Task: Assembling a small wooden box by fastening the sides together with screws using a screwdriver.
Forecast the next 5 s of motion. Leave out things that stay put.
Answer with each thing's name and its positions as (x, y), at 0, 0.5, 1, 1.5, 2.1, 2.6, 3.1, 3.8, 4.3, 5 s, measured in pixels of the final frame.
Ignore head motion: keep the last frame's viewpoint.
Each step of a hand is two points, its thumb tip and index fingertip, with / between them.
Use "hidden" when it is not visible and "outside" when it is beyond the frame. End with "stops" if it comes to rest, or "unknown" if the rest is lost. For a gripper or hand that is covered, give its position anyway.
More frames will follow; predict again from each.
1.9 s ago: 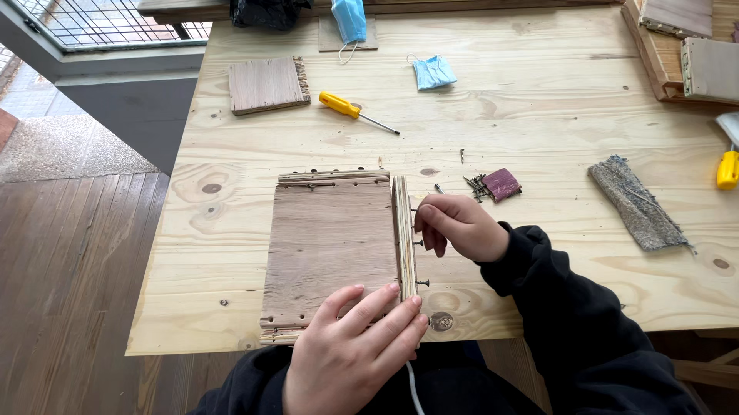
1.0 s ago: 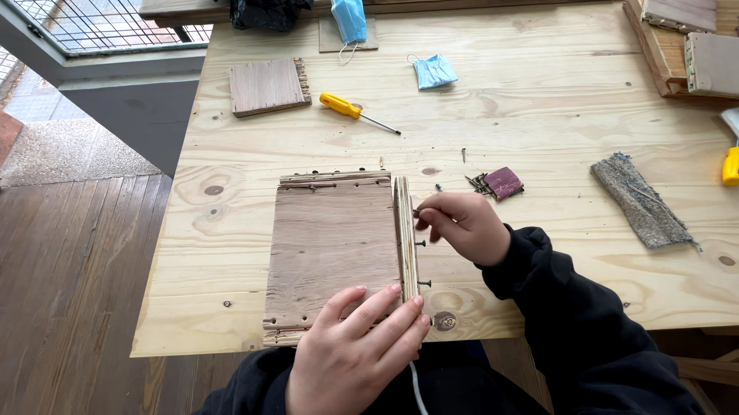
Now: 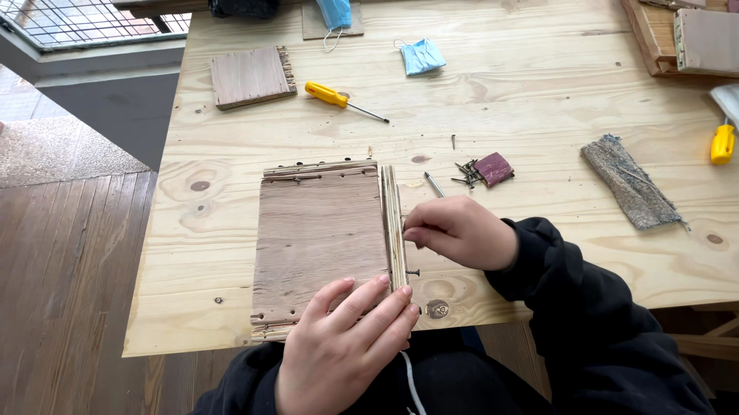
small black screw: (405, 234) (462, 167) hidden hidden hidden hidden hidden hidden hidden hidden
right hand: (406, 236)/(411, 237) (457, 178)/(473, 160) (413, 278)/(419, 274) (423, 284)/(414, 259) (409, 281)/(412, 271) (411, 282)/(417, 269) (413, 284)/(413, 270) (424, 271)/(420, 264) (472, 213)/(470, 220) (419, 319)/(423, 312)

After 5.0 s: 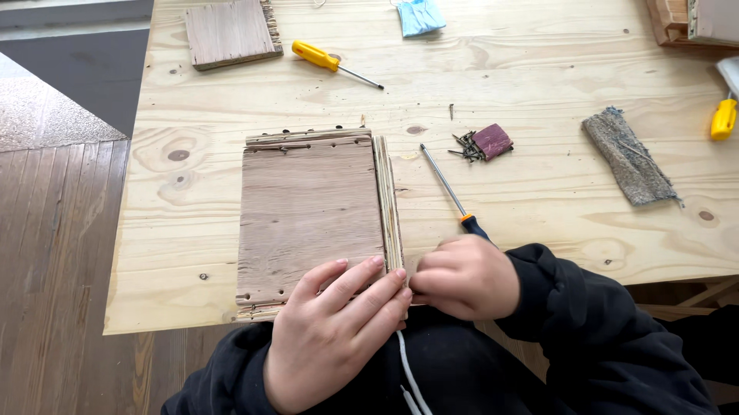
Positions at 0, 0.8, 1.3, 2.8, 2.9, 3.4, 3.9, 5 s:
square plywood panel with screw holes: (388, 213) (402, 204) (474, 137) (190, 135) stops
navy and orange screwdriver: (468, 219) (468, 219) (468, 219) (468, 219) (468, 219) (468, 219) (506, 214) (499, 247)
left hand: (405, 311)/(407, 293) (426, 295)/(422, 300) (395, 167)/(397, 98) (140, 343)/(66, 367) (217, 337)/(171, 336) (158, 340)/(177, 317) (259, 184)/(242, 163) (256, 157)/(229, 161)
right hand: (417, 296)/(420, 289) (468, 174)/(467, 170) (487, 165)/(487, 156) (537, 193)/(527, 197) (538, 195)/(526, 201) (472, 282)/(498, 231) (530, 263)/(544, 249) (577, 265)/(556, 263)

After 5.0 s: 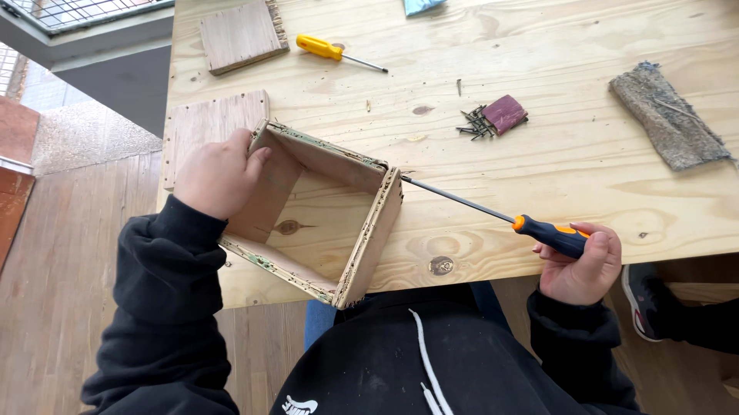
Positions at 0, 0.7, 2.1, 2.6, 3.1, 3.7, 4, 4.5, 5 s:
navy and orange screwdriver: (517, 222) (525, 222) (528, 219) (548, 226) (531, 225) (542, 235) (538, 239) (533, 229) (535, 222)
small black screw: (403, 178) (410, 183) (410, 199) (404, 178) (413, 189) stops
left hand: (264, 149)/(241, 155) (264, 154)/(242, 163) (287, 114)/(298, 135) stops
right hand: (600, 235)/(577, 235) (608, 229)/(570, 223) (600, 225)/(589, 212) (621, 238)/(606, 224) (602, 238)/(589, 226) (604, 270)/(630, 244) (608, 272)/(615, 250) (600, 255)/(588, 220) (582, 251)/(592, 214)

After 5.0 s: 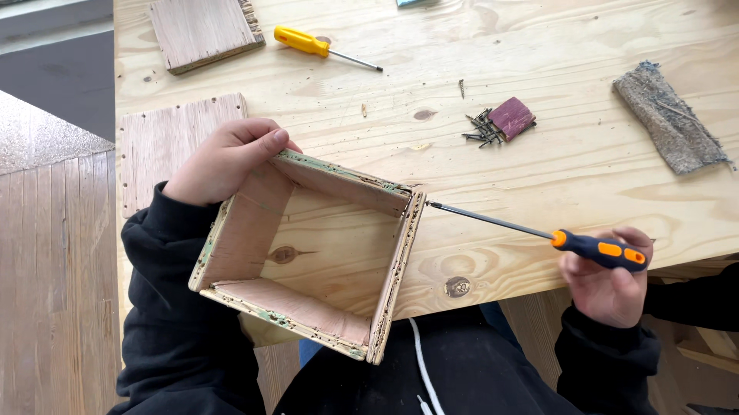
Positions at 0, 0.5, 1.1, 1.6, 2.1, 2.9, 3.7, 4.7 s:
navy and orange screwdriver: (558, 239) (562, 252) (572, 242) (575, 245) (576, 237) (566, 238) (548, 243) (546, 246)
right hand: (616, 273)/(623, 233) (641, 291)/(647, 256) (650, 280)/(666, 239) (662, 281)/(668, 240) (670, 264)/(652, 230) (642, 264)/(633, 225) (627, 256)/(597, 247) (624, 265)/(612, 253)

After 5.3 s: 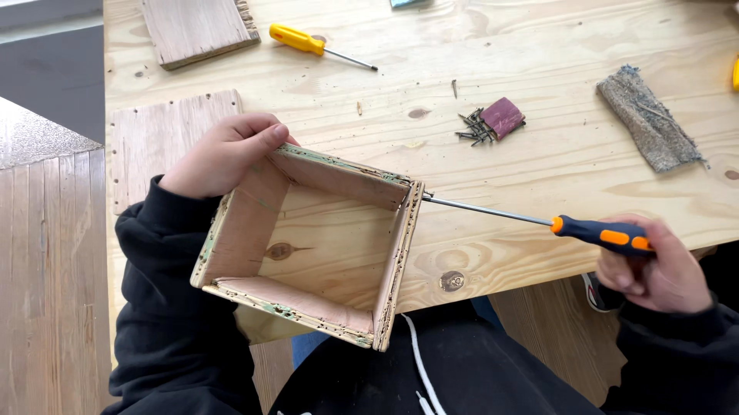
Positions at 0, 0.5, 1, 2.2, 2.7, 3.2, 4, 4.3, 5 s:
navy and orange screwdriver: (557, 225) (546, 223) (548, 223) (540, 229) (544, 229) (537, 238) (541, 224) (545, 232) (539, 228)
right hand: (637, 218)/(603, 225) (616, 236)/(598, 217) (612, 247)/(602, 219) (607, 234)/(587, 228) (598, 248)/(594, 225) (588, 252)/(564, 239) (628, 226)/(589, 224) (671, 261)/(590, 228) (626, 238)/(595, 226)

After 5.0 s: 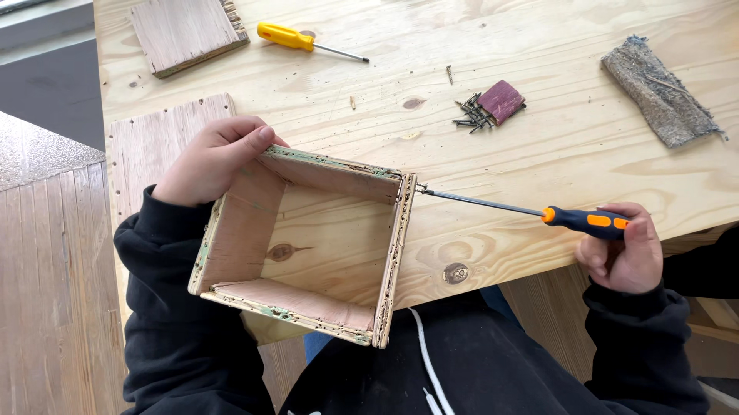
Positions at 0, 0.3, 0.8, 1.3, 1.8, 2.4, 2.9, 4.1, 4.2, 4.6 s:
navy and orange screwdriver: (547, 214) (549, 216) (552, 220) (551, 214) (553, 210) (557, 211) (556, 213) (564, 200) (561, 204) (556, 198)
right hand: (640, 220)/(607, 209) (645, 226)/(606, 212) (624, 244)/(622, 215) (638, 215)/(609, 210) (635, 234)/(619, 199) (634, 233)/(631, 204) (647, 219)/(618, 207) (677, 171)/(609, 198) (638, 187)/(605, 195) (637, 198)/(619, 173)

